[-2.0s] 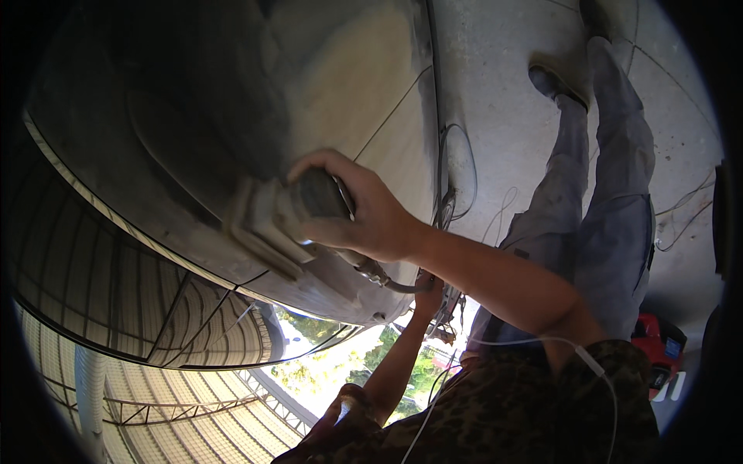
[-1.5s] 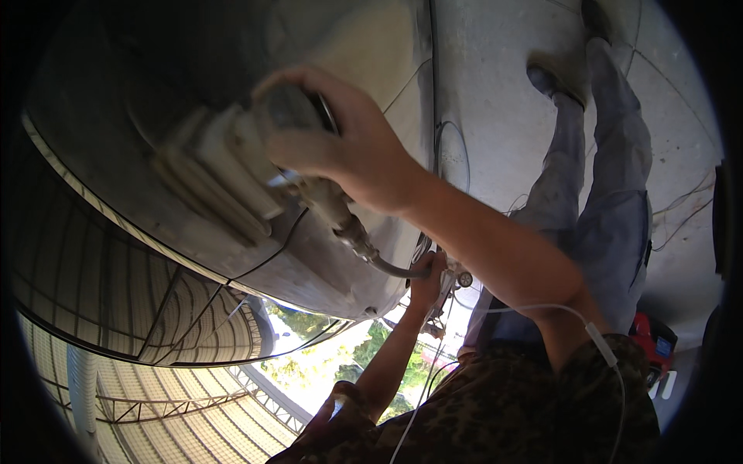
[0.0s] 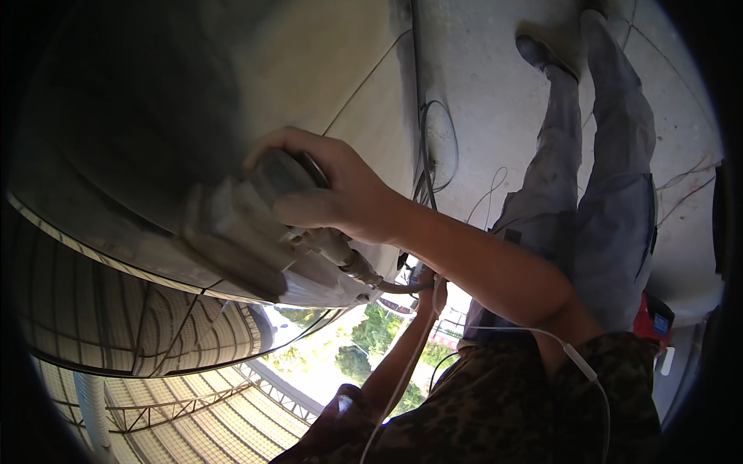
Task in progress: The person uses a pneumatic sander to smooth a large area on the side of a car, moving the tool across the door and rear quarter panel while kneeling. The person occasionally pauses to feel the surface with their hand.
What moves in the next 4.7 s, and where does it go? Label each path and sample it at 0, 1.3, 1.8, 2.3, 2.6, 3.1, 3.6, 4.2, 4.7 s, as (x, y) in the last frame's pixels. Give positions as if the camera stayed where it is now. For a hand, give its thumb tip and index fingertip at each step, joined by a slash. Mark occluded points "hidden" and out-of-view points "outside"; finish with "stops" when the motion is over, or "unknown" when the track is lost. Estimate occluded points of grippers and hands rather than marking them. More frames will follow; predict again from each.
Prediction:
pneumatic sander with rectangular pad: (253, 220) (271, 248) (254, 246) (284, 265) (277, 251) (307, 261) (309, 239) (308, 238) (347, 206)
gray air hose: (402, 289) (397, 319) (386, 306) (397, 315) (385, 313) (413, 300) (452, 267) (484, 196) (430, 252)
left hand: (444, 270)/(446, 268) (434, 293)/(437, 294) (426, 284)/(429, 284) (432, 293)/(433, 290) (419, 290)/(418, 284) (437, 285)/(436, 279) (472, 259)/(470, 252) (475, 261)/(473, 252) (444, 243)/(448, 240)
right hand: (275, 216)/(258, 178) (290, 245)/(272, 208) (271, 264)/(259, 200) (292, 286)/(282, 236) (292, 269)/(282, 219) (313, 292)/(310, 239) (312, 263)/(313, 217) (311, 262)/(315, 217) (338, 234)/(358, 194)

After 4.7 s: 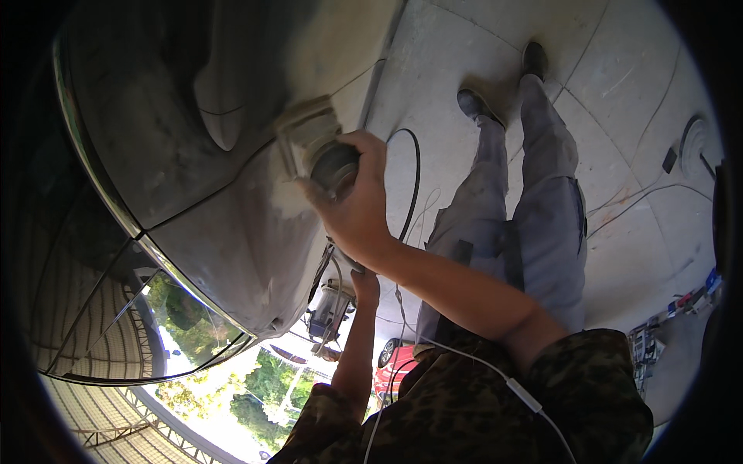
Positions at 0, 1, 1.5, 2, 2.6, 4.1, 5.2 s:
pneumatic sander with rectangular pad: (319, 151) (310, 130) (331, 44) (309, 42) (306, 59) outside outside
gray air hose: (354, 264) (324, 254) (327, 226) (347, 233) (424, 180) (307, 193) (324, 153)
left hand: (371, 255)/(372, 255) (342, 240)/(349, 252) (352, 214)/(357, 233) (380, 226)/(374, 217) (380, 222)/(381, 222) (344, 185)/(351, 199) (360, 146)/(366, 162)
right hand: (297, 186)/(337, 137) (287, 158)/(338, 110) (297, 71)/(362, 32) (283, 88)/(336, 29) (283, 105)/(332, 43) outside outside

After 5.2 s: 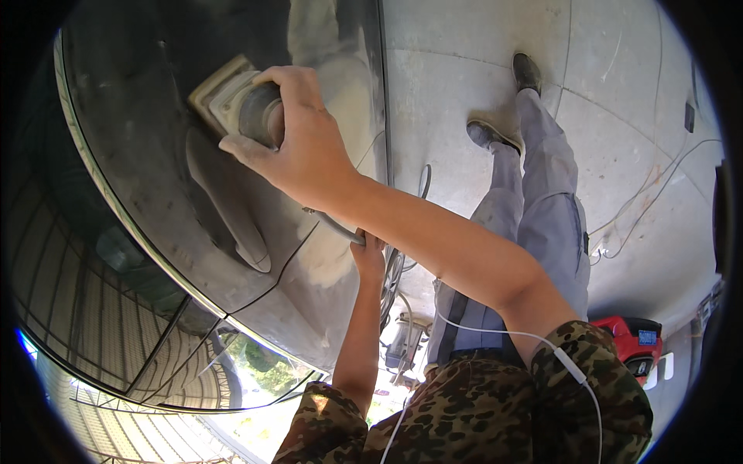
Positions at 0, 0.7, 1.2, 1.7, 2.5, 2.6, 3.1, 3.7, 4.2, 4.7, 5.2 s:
pneumatic sander with rectangular pad: (241, 107) (231, 102) (235, 96) (263, 135) (263, 145) (264, 144) (254, 117) (249, 68) (229, 86) (252, 55) (265, 104)
gray air hose: (344, 232) (356, 206) (358, 199) (357, 239) (361, 248) (361, 248) (352, 237) (351, 201) (360, 186) (366, 181) (376, 210)
left hand: (370, 221)/(378, 231) (371, 194)/(383, 204) (374, 188)/(386, 198) (380, 224)/(390, 227) (386, 233)/(393, 236) (386, 233)/(393, 237) (376, 223)/(387, 234) (377, 192)/(388, 208) (383, 172)/(396, 184) (388, 174)/(400, 187) (400, 199)/(412, 214)
right hand: (237, 149)/(264, 86) (232, 153)/(248, 80) (238, 146)/(253, 73) (253, 170)/(278, 110) (254, 180)/(277, 120) (255, 179)/(278, 120) (243, 151)/(274, 91) (231, 108)/(263, 43) (227, 127)/(243, 57) (237, 97)/(265, 34) (262, 131)/(282, 74)

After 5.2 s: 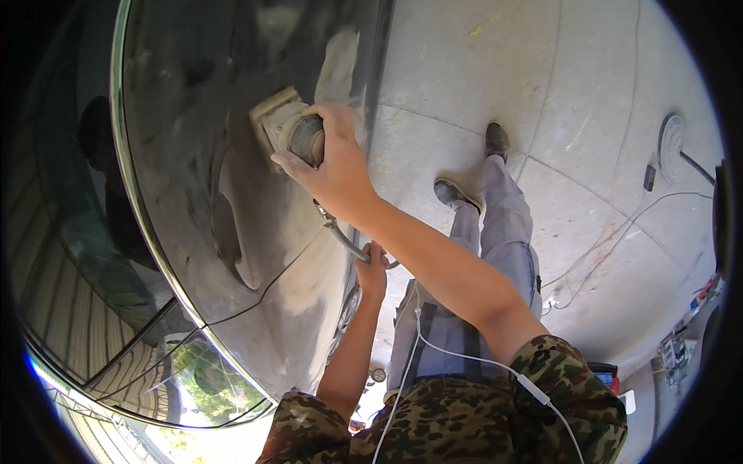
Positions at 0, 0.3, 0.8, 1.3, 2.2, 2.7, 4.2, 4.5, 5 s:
pneumatic sander with rectangular pad: (293, 133) (373, 118) (654, 89) (255, 200) (274, 292) (268, 295) (255, 311) (253, 316) (250, 315)
gray air hose: (351, 247) (384, 243) (458, 273) (393, 284) (371, 322) (363, 329) (372, 331) stops
left hand: (374, 240)/(383, 255) (398, 258)/(401, 273) (388, 332)/(382, 335) (388, 330)/(385, 335) (369, 345)/(371, 353) (361, 353)/(363, 361) stops
right hand: (284, 156)/(313, 111) (371, 128)/(397, 96) (660, 92)/(668, 77) (261, 225)/(266, 159) (280, 308)/(278, 275) (272, 312)/(275, 277) (263, 326)/(250, 300) (263, 331)/(248, 306) (257, 327)/(244, 302)

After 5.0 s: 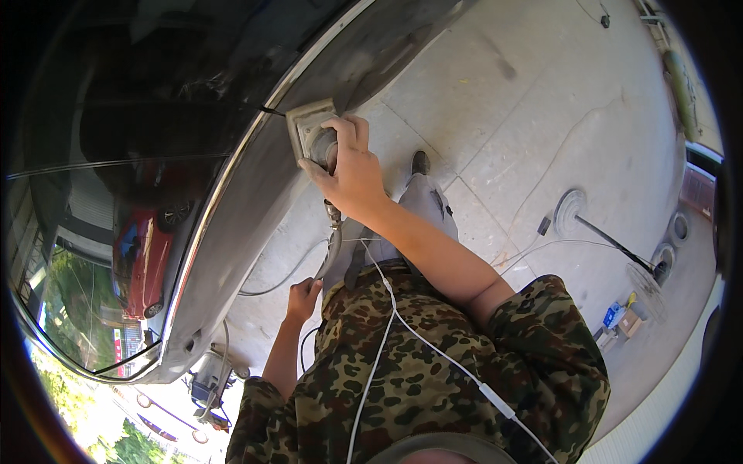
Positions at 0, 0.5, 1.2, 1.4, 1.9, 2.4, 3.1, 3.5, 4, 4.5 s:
pneumatic sander with rectangular pad: (317, 139) (327, 124) (345, 85) (326, 122) (343, 96) (341, 92) (349, 88) (360, 75) (375, 51) (398, 36)
gray air hose: (330, 258) (327, 257) (314, 236) (313, 258) (296, 247) (280, 257) (273, 267) (272, 263) (262, 249) (246, 223)
left hand: (320, 278)/(311, 291) (314, 280)/(305, 293) (304, 271)/(300, 284) (307, 283)/(303, 297) (291, 278)/(291, 297) (281, 286)/(280, 306) (274, 296)/(274, 315) (275, 290)/(270, 312) (263, 279)/(261, 303) (246, 259)/(247, 289)
right hand: (306, 160)/(330, 119) (313, 141)/(343, 102) (328, 107)/(362, 76) (312, 136)/(342, 103) (334, 103)/(363, 84) (334, 101)/(360, 84) (344, 90)/(367, 77) (353, 78)/(374, 69) (372, 54)/(385, 54) (393, 33)/(401, 43)

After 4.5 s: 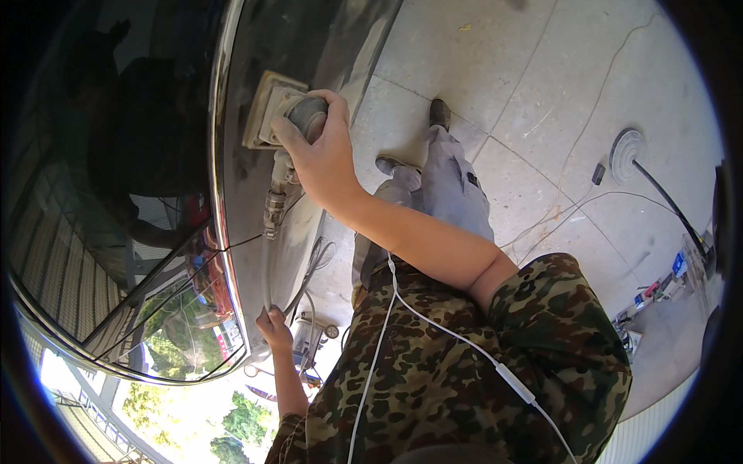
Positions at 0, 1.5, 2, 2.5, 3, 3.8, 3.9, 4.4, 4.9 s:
pneumatic sander with rectangular pad: (288, 116) (286, 114) (286, 120) (292, 115) (289, 119) (269, 179) (275, 158) (280, 143) (278, 162)
gray air hose: (266, 278) (255, 285) (255, 292) (253, 291) (261, 289) (310, 290) (308, 280) (313, 265) (324, 264)
left hand: (269, 309)/(280, 321) (265, 313)/(279, 325) (265, 319)/(278, 327) (265, 318)/(274, 327) (269, 320)/(281, 330) (319, 313)/(324, 325) (317, 307)/(321, 319) (320, 297)/(321, 310) (328, 294)/(329, 305)
right hand: (271, 134)/(303, 108) (273, 126)/(303, 109) (279, 119)/(304, 107) (288, 113)/(309, 107) (274, 132)/(301, 114) (259, 200)/(282, 160) (261, 184)/(287, 144) (265, 170)/(295, 130) (266, 189)/(291, 147)

